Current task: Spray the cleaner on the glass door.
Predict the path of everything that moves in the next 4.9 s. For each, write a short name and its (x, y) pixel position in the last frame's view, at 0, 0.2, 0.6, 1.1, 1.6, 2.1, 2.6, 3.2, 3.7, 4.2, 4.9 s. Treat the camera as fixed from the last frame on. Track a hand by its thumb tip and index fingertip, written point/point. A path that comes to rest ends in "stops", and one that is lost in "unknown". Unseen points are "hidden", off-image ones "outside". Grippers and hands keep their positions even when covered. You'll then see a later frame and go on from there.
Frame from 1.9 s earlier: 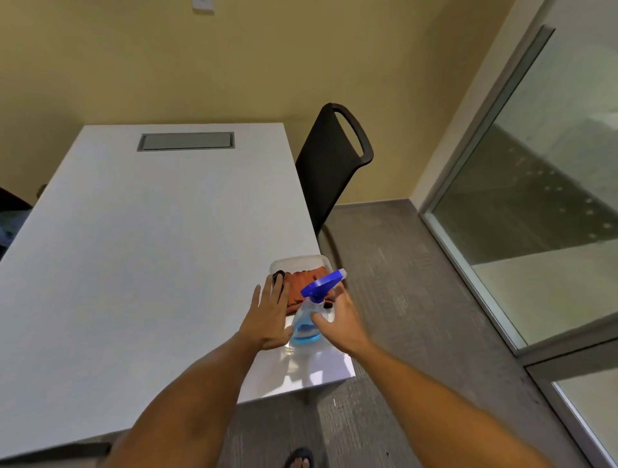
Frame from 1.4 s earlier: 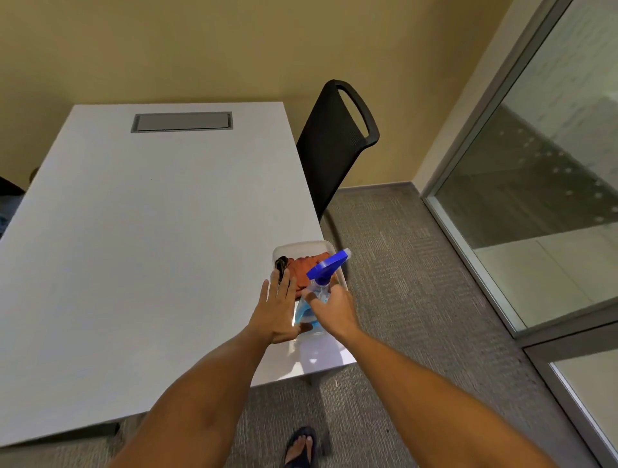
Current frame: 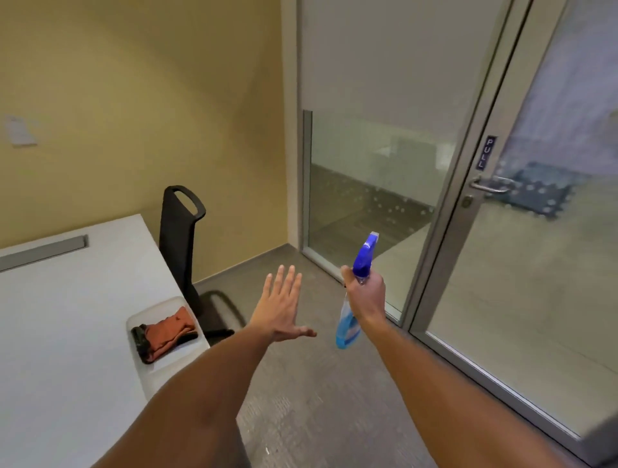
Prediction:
spray bottle with blue trigger head: (354, 297) (403, 300) (494, 292) (544, 249) outside outside outside outside outside outside outside
left hand: (317, 331)/(297, 271) (364, 328)/(346, 263) (445, 295)/(429, 243) (498, 233)/(492, 190) (565, 196)/(554, 160) (611, 156)/(595, 120) (613, 123)/(600, 90) (596, 120)/(598, 84) stops
right hand: (342, 268)/(346, 277) (391, 269)/(394, 280) (497, 259)/(495, 264) (554, 216)/(563, 203) outside outside outside outside outside outside outside

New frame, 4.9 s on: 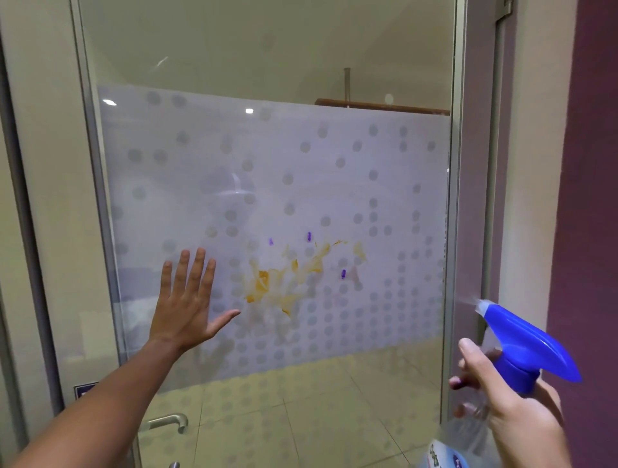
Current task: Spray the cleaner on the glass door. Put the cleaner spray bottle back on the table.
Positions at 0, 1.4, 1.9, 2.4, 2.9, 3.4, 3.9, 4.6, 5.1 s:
spray bottle with blue trigger head: (488, 400) outside outside hidden hidden hidden hidden hidden hidden
left hand: (235, 311)/(209, 258) (271, 394)/(214, 331) outside unknown
right hand: (459, 347)/(472, 373) (494, 443)/(507, 452) outside unknown

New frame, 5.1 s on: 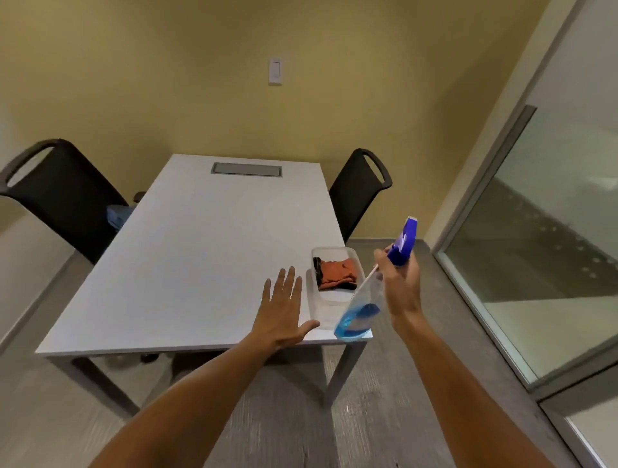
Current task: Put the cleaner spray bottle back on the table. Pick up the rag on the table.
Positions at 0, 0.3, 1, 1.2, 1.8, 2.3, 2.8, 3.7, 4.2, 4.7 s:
spray bottle with blue trigger head: (375, 285) (336, 263) (300, 243) (293, 244) (294, 253) (300, 252) stops
left hand: (323, 316)/(301, 272) (306, 306)/(284, 265) (299, 287)/(270, 263) (293, 289)/(271, 268) (308, 292)/(304, 280) (335, 283)/(334, 278) (343, 278)/(338, 261) (334, 282)/(330, 256) (332, 279)/(327, 259) (331, 270)/(329, 265)
right hand: (376, 250)/(384, 248) (338, 231)/(346, 228) (288, 234)/(296, 225) (285, 237)/(292, 229) (287, 247)/(300, 243) (320, 256)/(330, 246) (343, 261)/(351, 247) (336, 279)/(336, 255) (338, 274)/(336, 259) (343, 262)/(341, 266)

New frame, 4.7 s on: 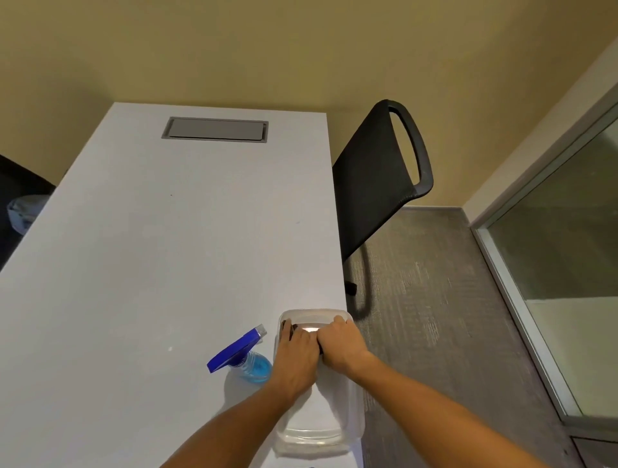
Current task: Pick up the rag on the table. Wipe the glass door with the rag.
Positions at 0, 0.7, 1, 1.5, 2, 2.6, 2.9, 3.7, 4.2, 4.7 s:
orange rag with black trim: (317, 340) (359, 353) (368, 352) (428, 383) outside outside outside outside hidden hidden
left hand: (310, 351)/(310, 335) (344, 330)/(352, 325) (350, 350)/(349, 348) (438, 377)/(436, 359) (525, 436)/(539, 464) outside outside outside unknown
right hand: (330, 339)/(328, 341) (340, 310)/(356, 321) (378, 298)/(378, 304) (466, 323)/(467, 313) outside/(510, 449) outside outside unknown

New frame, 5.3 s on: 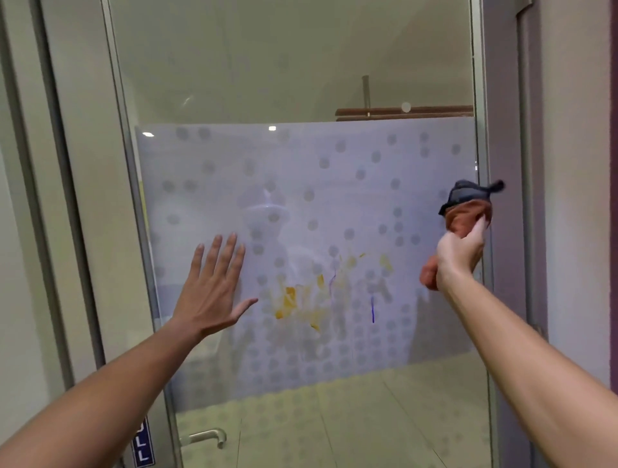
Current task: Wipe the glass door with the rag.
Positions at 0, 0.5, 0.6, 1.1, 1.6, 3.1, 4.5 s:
orange rag with black trim: (462, 230) (435, 254) (431, 252) (357, 231) (295, 282) (398, 318) (359, 384)
right hand: (453, 244)/(480, 215) (416, 238)/(445, 241) (410, 237)/(439, 238) (328, 236)/(349, 209) (283, 305)/(263, 285) (374, 309)/(399, 300) (371, 389)/(357, 397)

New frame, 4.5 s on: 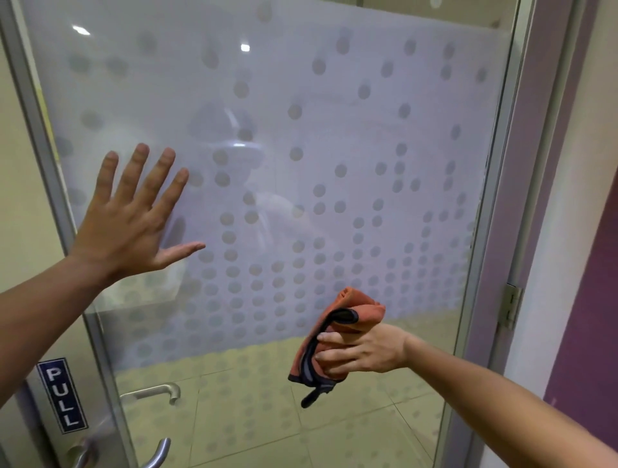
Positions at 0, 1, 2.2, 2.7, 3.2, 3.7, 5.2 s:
orange rag with black trim: (333, 340) (430, 225) (260, 169) (251, 255) (253, 303) (270, 354) (449, 255)
left hand: (201, 243)/(182, 163) (200, 242)/(180, 167) (203, 240)/(169, 158) (200, 256)/(173, 179) (199, 300)/(173, 224) stops
right hand: (347, 346)/(330, 353) (416, 252)/(428, 215) (245, 185)/(233, 147) (247, 265)/(224, 239) (252, 309)/(225, 295) (271, 358)/(242, 354) (438, 249)/(461, 250)

